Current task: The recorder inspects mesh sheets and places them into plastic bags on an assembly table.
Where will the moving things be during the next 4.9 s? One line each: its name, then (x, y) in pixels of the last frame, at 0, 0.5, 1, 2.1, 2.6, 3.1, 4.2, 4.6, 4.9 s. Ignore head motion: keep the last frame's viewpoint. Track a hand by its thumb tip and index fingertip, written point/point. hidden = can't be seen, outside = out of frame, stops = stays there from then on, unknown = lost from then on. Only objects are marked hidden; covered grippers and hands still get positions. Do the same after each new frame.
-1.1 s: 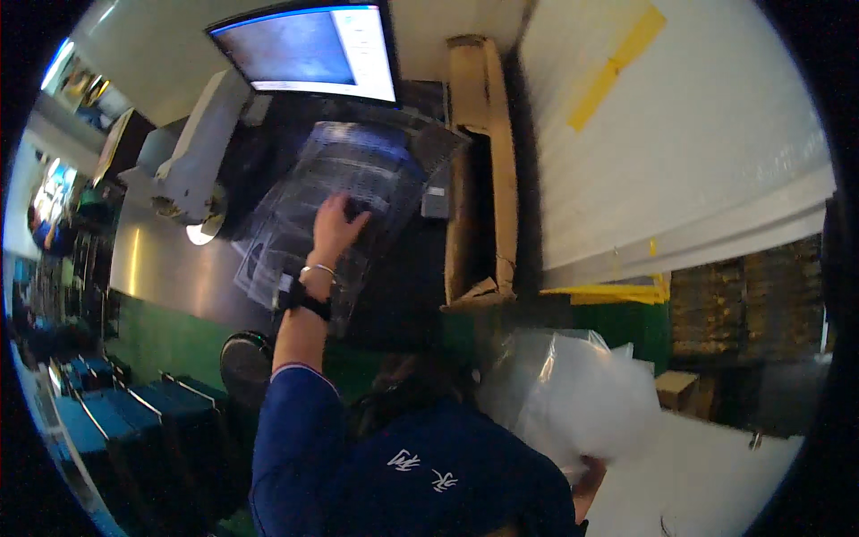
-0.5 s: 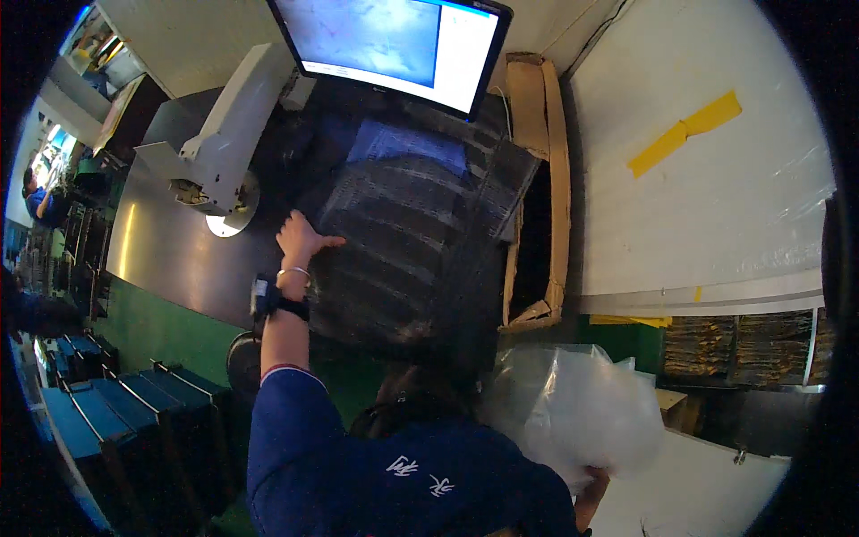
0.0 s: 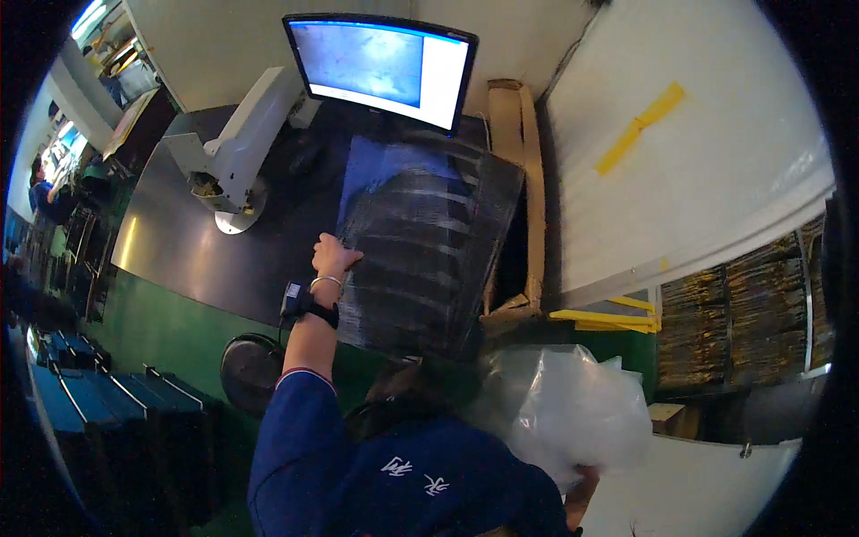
stack of dark transparent mesh sheets: (423, 248) (430, 265) (382, 302) (470, 518) (568, 522) (661, 450) (645, 186) (589, 204) (580, 200)
bunch of clear plastic bags: (570, 409) (554, 434) (521, 455) hidden hidden hidden (709, 300) (704, 363) (701, 357)
left hand: (359, 254)/(326, 242) (378, 285)/(378, 276) (316, 328)/(320, 318) (423, 530)/(427, 523) (561, 512)/(564, 504) (667, 433)/(668, 426) (640, 192)/(636, 187) (600, 230)/(589, 231) (581, 217)/(569, 220)
right hand: (581, 469)/(586, 456) (566, 483)/(569, 473) (527, 506)/(535, 496) outside/(504, 533) outside (617, 490)/(614, 485) (727, 325)/(725, 322) (723, 378)/(722, 379) (721, 374)/(720, 373)

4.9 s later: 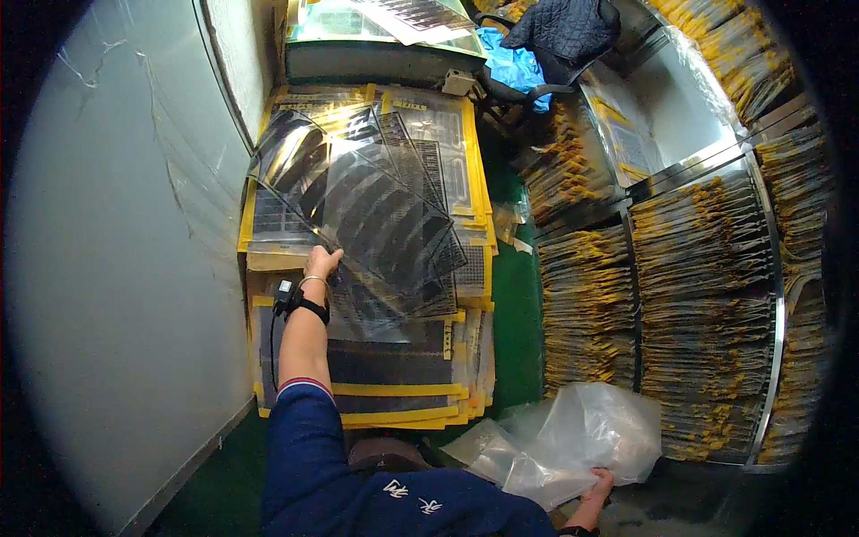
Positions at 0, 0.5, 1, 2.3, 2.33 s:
stack of dark transparent mesh sheets: (360, 217) (373, 206) (372, 182) stops
bunch of clear plastic bags: (570, 440) (579, 429) (580, 420) (620, 247) (619, 240)
left hand: (341, 254)/(325, 260) (330, 230)/(325, 245) (414, 264)/(401, 237) (638, 376)/(623, 368) (626, 360)/(609, 350)
right hand: (598, 471)/(599, 467) (603, 464)/(603, 461) (608, 456)/(608, 452) (635, 252)/(632, 248) (637, 243)/(633, 239)

